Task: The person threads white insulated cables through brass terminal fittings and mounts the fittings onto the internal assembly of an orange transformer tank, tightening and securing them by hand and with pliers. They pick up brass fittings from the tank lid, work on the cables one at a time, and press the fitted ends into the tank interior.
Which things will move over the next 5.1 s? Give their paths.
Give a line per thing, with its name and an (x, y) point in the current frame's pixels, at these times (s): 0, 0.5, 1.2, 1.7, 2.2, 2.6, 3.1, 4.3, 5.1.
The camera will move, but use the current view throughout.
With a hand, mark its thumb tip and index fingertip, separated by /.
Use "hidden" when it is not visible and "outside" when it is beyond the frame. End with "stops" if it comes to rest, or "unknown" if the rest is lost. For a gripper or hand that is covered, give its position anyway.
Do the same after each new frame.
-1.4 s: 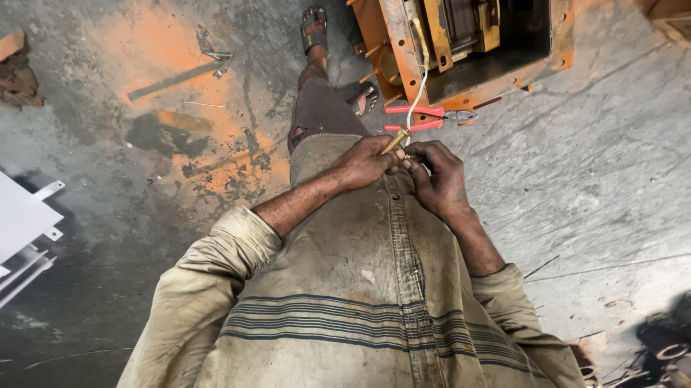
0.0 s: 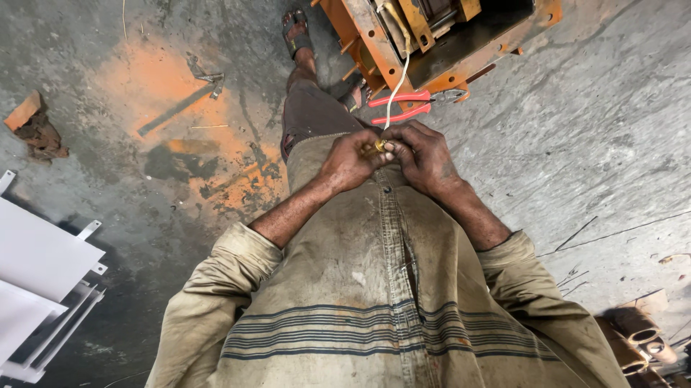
brass terminal bolt: (378, 148) (373, 145) (360, 157) (363, 143) (363, 144) (362, 144) (368, 134) (353, 114) (324, 104)
white insulated cable: (397, 86) (395, 82) (396, 78) (395, 78) (397, 79) (398, 76) (399, 75) (382, 59) (375, 60)
red-handled pliers: (420, 102) (420, 102) (420, 102) (420, 102) (420, 102) (420, 102) (420, 102) (409, 156) (342, 136)
left hand: (391, 159)/(380, 148) (371, 153)/(371, 144) (370, 150)/(362, 145) (363, 151)/(360, 143) (364, 156)/(360, 148) (372, 154)/(370, 143) (366, 142)/(363, 134) (349, 117)/(353, 114) (318, 105)/(324, 102)
right hand: (392, 144)/(388, 136) (389, 140)/(384, 131) (384, 136)/(380, 127) (380, 137)/(375, 126) (377, 140)/(375, 128) (376, 140)/(375, 127) (381, 137)/(382, 122) (377, 167)/(387, 173) (349, 157)/(357, 155)

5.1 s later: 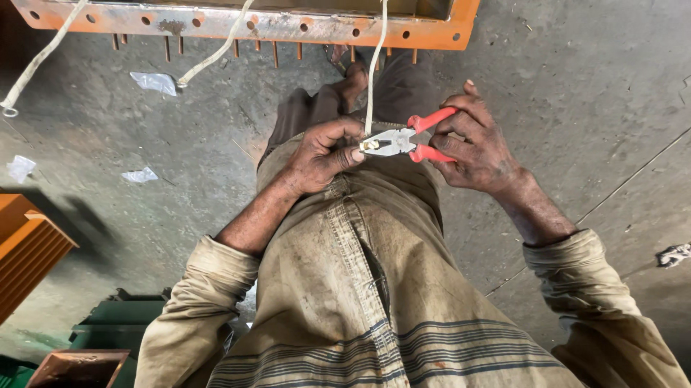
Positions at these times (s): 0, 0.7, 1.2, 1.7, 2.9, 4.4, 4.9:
brass terminal bolt: (368, 147) (364, 128) (365, 132) (364, 150) (368, 148) (369, 124) (372, 115)
white insulated cable: (374, 65) (392, 47) (395, 49) (382, 56) (393, 69) (424, 58) (428, 50)
left hand: (365, 155)/(367, 143) (363, 129)/(361, 108) (372, 135)/(370, 132) (383, 175)/(392, 149) (391, 163)/(391, 151) (386, 134)/(390, 129) (388, 132)/(392, 127)
right hand: (433, 151)/(437, 147) (403, 181)/(421, 134) (421, 173)/(421, 127) (421, 162)/(422, 122) (445, 115)/(409, 85) (437, 175)/(427, 126) (434, 187)/(434, 137)

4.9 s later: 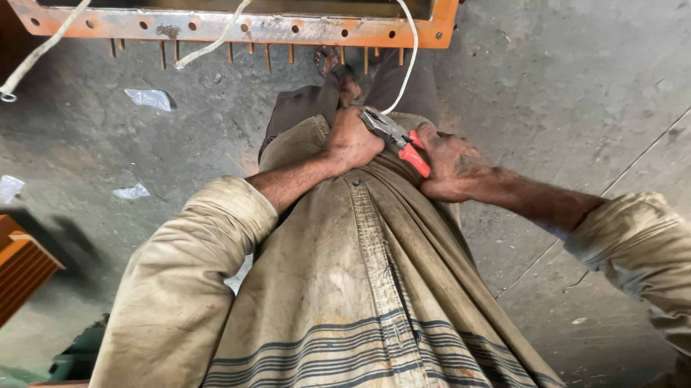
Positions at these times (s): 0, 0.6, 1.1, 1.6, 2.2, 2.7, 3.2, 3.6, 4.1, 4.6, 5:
brass terminal bolt: (364, 114) (377, 106) (381, 106) (407, 115) (475, 159) (490, 137) (471, 151) (473, 122) (478, 110) (486, 88) (490, 79)
white insulated cable: (415, 50) (419, 36) (424, 24) (430, 23) (427, 56) (396, 48) (404, 42) (396, 28) (397, 21) (402, 5) (401, 4)
red-handled pliers: (402, 142) (407, 133) outside outside stops
left hand: (379, 130)/(384, 125) (393, 111)/(392, 104) (422, 108)/(396, 110) (434, 133)/(431, 108) (471, 162)/(488, 99) (467, 140)/(478, 124) (457, 140)/(485, 119) (451, 130)/(478, 100) (453, 115)/(491, 82) (469, 92)/(504, 61) (463, 87)/(499, 59)
right hand: (427, 180)/(424, 133) (425, 173)/(417, 126) outside outside (473, 160)/(474, 156) (492, 142)/(477, 143) (479, 144)/(452, 163) (473, 118)/(473, 115) (475, 106)/(480, 96) (490, 90)/(491, 83) (488, 86)/(490, 80)

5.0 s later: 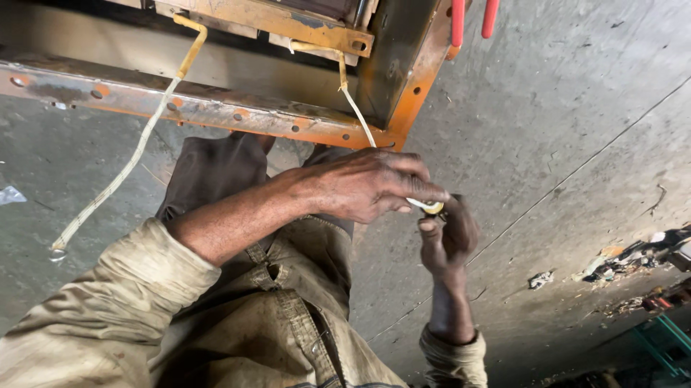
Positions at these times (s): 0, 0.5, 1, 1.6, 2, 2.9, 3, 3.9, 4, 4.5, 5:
brass terminal bolt: (434, 209) (436, 206) (429, 197) (434, 189) (438, 180) (427, 170) (418, 175) (407, 182) (405, 185) (408, 167) (406, 145)
white insulated cable: (360, 116) (360, 111) (358, 106) (359, 103) (358, 106) (353, 104) (352, 101) (347, 92) (347, 92) (349, 92) (346, 85)
left hand: (410, 219)/(445, 203) (415, 213)/(447, 192) (416, 204)/(440, 184) (421, 190)/(439, 176) (419, 183)/(442, 168) (413, 165)/(437, 153) (412, 166)/(430, 154) (408, 153)/(420, 144) (404, 154)/(422, 139) (402, 150)/(419, 138) (397, 142)/(418, 128)
right hand: (432, 223)/(434, 204) (431, 214)/(444, 196) (428, 206)/(440, 193) (440, 194)/(423, 198) (442, 185)/(438, 183) (429, 173)/(436, 157) (433, 170)/(415, 179) (429, 153)/(405, 152) (429, 153)/(396, 157) (418, 152)/(406, 144) (406, 149)/(411, 143)

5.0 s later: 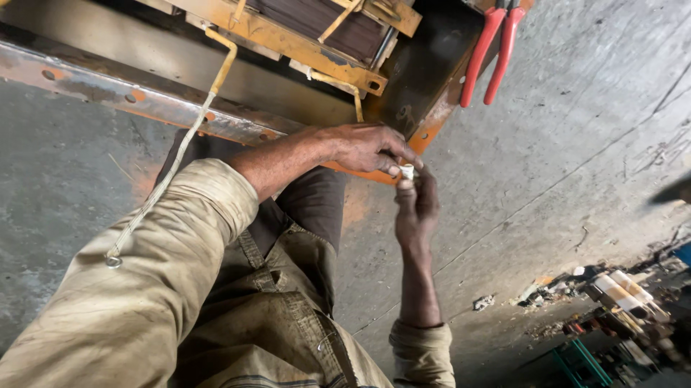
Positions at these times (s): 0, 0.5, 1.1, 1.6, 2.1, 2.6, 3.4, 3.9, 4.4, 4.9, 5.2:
brass terminal bolt: (406, 179) (410, 183) (398, 185) (398, 210) (399, 195) (380, 211) (370, 227) (380, 233) (372, 231) (355, 217) (348, 216)
white insulated cable: (360, 119) (362, 117) (375, 144) (371, 143) (373, 136) (365, 142) (362, 147) (365, 152) (361, 149) (352, 153) (348, 153)
left hand: (400, 176)/(419, 166) (398, 171)/(419, 163) (365, 147)/(392, 103) (370, 140)/(374, 130) (376, 139)/(378, 132) (360, 136)/(378, 125) (360, 139)/(383, 128) (358, 140)/(377, 130) (368, 177)/(362, 188) (371, 191)/(368, 195) (367, 193)/(364, 189)
right hand: (407, 182)/(409, 177) (403, 173)/(406, 160) (390, 182)/(407, 159) (384, 174)/(383, 165) (397, 155)/(377, 163) (376, 164)/(357, 170) (377, 146)/(359, 159) (383, 155)/(367, 171) (386, 184)/(366, 186) (349, 207)/(338, 206) (342, 206)/(331, 206)

